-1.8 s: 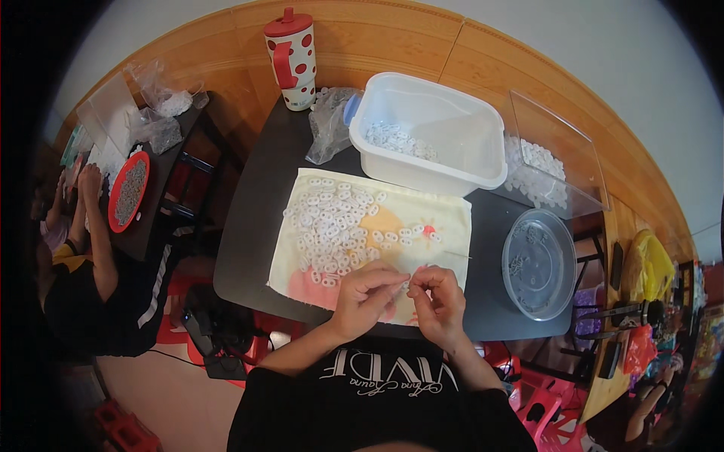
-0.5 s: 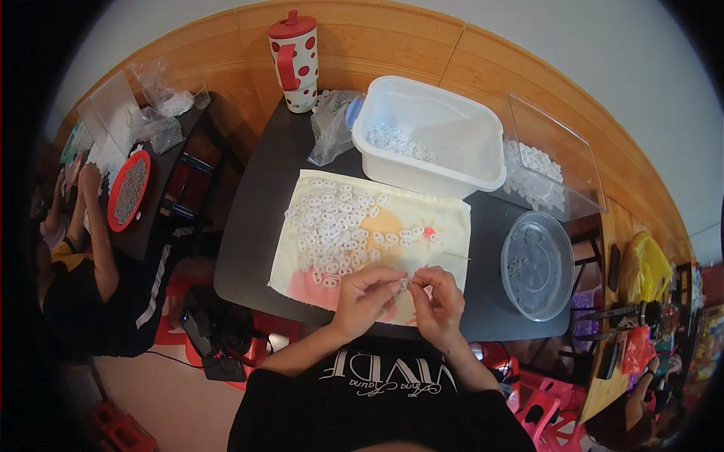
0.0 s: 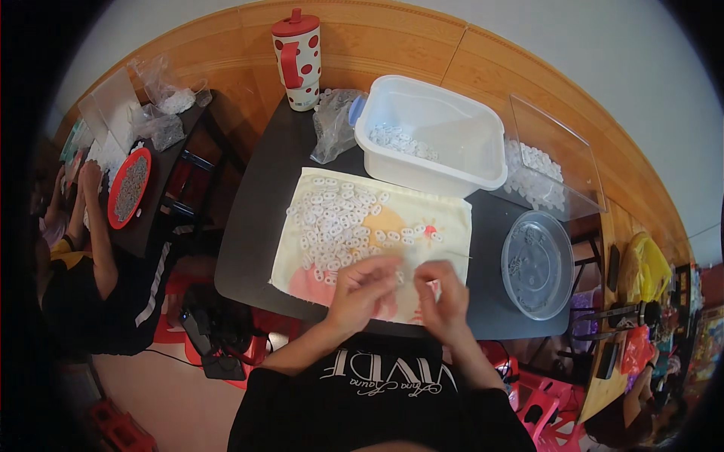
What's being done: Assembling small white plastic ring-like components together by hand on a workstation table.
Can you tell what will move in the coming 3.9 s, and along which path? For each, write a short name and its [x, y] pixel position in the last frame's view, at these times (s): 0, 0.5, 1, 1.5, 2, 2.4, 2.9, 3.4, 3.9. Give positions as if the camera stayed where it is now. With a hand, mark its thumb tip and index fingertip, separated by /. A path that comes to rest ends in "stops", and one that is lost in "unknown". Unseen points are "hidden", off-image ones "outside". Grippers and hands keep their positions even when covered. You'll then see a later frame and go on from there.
small white plastic piece: [399, 276] [366, 264] [377, 255] [391, 271] [392, 275] [392, 276] [393, 279] [394, 281] [395, 286]
white plastic oval ring: hidden hidden hidden hidden hidden [420, 267] [409, 275] [399, 275] [396, 283]
left hand: [391, 278]/[398, 267] [359, 264]/[363, 253] [373, 269]/[376, 256] [383, 275]/[390, 261] [390, 282]/[395, 267] [375, 295]/[383, 284] [369, 285]/[374, 276] [386, 292]/[397, 272] [390, 295]/[398, 274]
right hand: [423, 278]/[424, 271] [401, 280]/[406, 274] [412, 249]/[414, 243] [409, 253]/[409, 244] [421, 265]/[419, 258] [425, 272]/[423, 265] [414, 279]/[412, 272] [407, 280]/[404, 271] [405, 287]/[399, 280]

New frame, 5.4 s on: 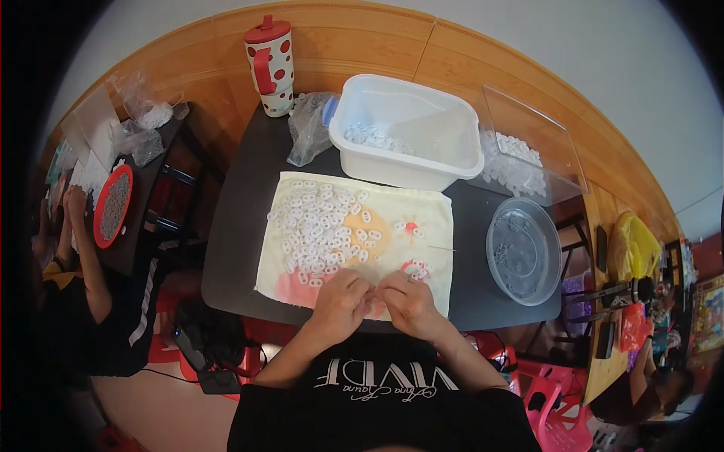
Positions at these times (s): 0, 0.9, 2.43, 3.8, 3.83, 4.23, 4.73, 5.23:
small white plastic piece: hidden hidden [370, 286] [389, 273] [389, 274] [393, 283] [391, 289] [391, 282]
left hand: [366, 296]/[368, 291] [367, 298]/[372, 284] [368, 291]/[373, 283] [384, 276]/[388, 270] [385, 281]/[389, 274] [384, 288]/[392, 273] [385, 290]/[392, 280] [381, 284]/[385, 278]
right hand: [387, 300]/[381, 297] [455, 245]/[455, 243] [526, 256]/[528, 251] [410, 279]/[409, 274] [409, 278]/[408, 273] [401, 280]/[402, 279] [399, 285]/[399, 286] [407, 283]/[402, 279]

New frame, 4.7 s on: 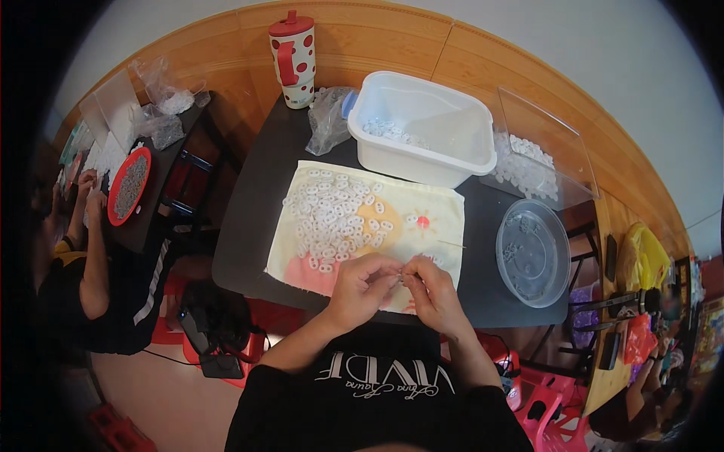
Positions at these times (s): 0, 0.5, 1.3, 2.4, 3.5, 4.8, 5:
small white plastic piece: [399, 279] [400, 273] [373, 249] [395, 271] [401, 281] [394, 279] [391, 281]
white plastic oval ring: hidden hidden hidden [415, 263] [407, 268] [395, 276] [392, 280]
left hand: [394, 280]/[401, 270] [391, 274]/[395, 268] [364, 250]/[373, 246] [385, 271]/[393, 266] [393, 280]/[401, 278] [387, 284]/[396, 266] [383, 286]/[393, 269]
right hand: [408, 276]/[408, 276] [416, 275]/[411, 270] [397, 272]/[395, 267] [416, 268]/[409, 259] [417, 270]/[412, 263] [402, 282]/[399, 273] [399, 284]/[396, 276]

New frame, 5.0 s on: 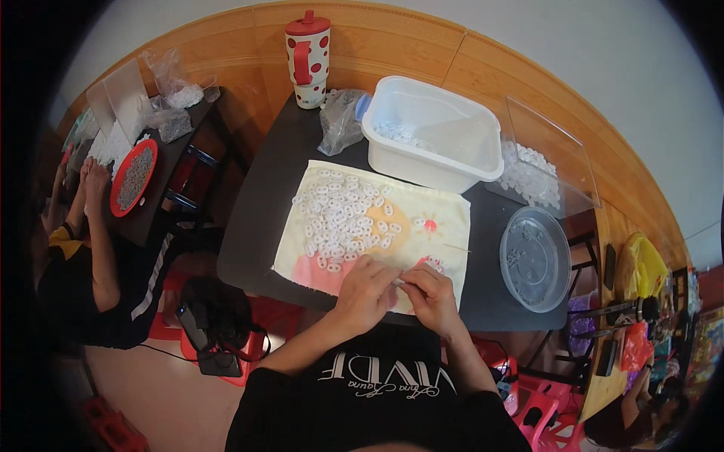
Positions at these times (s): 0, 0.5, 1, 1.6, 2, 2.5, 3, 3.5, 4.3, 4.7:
left hand: [389, 287]/[400, 271] [386, 284]/[399, 266] [381, 291]/[389, 282] [375, 294]/[382, 287] [377, 289]/[388, 279] [378, 293]/[392, 276] [377, 289]/[389, 274] [381, 287]/[388, 279] [394, 278]/[398, 271] [392, 277]/[395, 270]
right hand: [405, 286]/[403, 278] [404, 286]/[403, 278] [404, 292]/[398, 287] [401, 302]/[396, 295] [403, 299]/[399, 292] [547, 174]/[546, 172] [426, 232]/[425, 223] [404, 285]/[402, 276] [449, 276]/[450, 270] [525, 287]/[526, 280]

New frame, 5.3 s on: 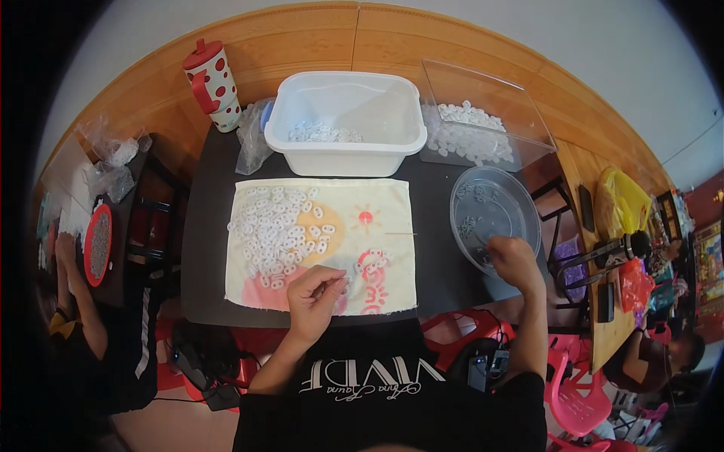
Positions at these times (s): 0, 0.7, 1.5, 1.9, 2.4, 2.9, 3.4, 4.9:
left hand: [341, 283]/[342, 275] [341, 284]/[342, 273] [342, 285]/[343, 274] [345, 285]/[346, 273] [346, 286]/[346, 264] [345, 286]/[346, 265] [343, 288]/[346, 268] [349, 287]/[341, 260]
right hand: [496, 253]/[493, 251] [496, 225]/[495, 221] [496, 245]/[491, 240] [453, 249]/[451, 247] [360, 278]/[356, 276] [358, 278]/[356, 276] [357, 280]/[355, 279] [353, 276]/[349, 270]

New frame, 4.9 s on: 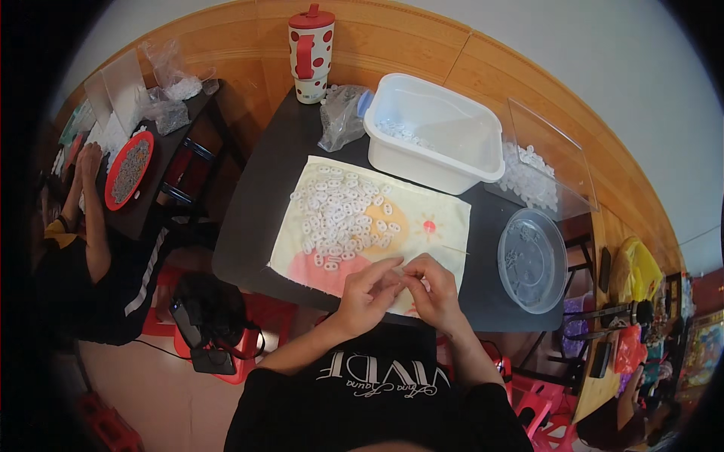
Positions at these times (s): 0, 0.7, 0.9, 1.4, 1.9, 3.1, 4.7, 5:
small white plastic piece: hidden hidden hidden hidden hidden [361, 259] [399, 281] [400, 282]
left hand: [398, 286]/[400, 259] [396, 288]/[401, 262] [396, 288]/[401, 262] [395, 287]/[400, 261] [395, 288]/[400, 262] [357, 265]/[355, 247] [395, 287]/[401, 261] [395, 287]/[400, 262]

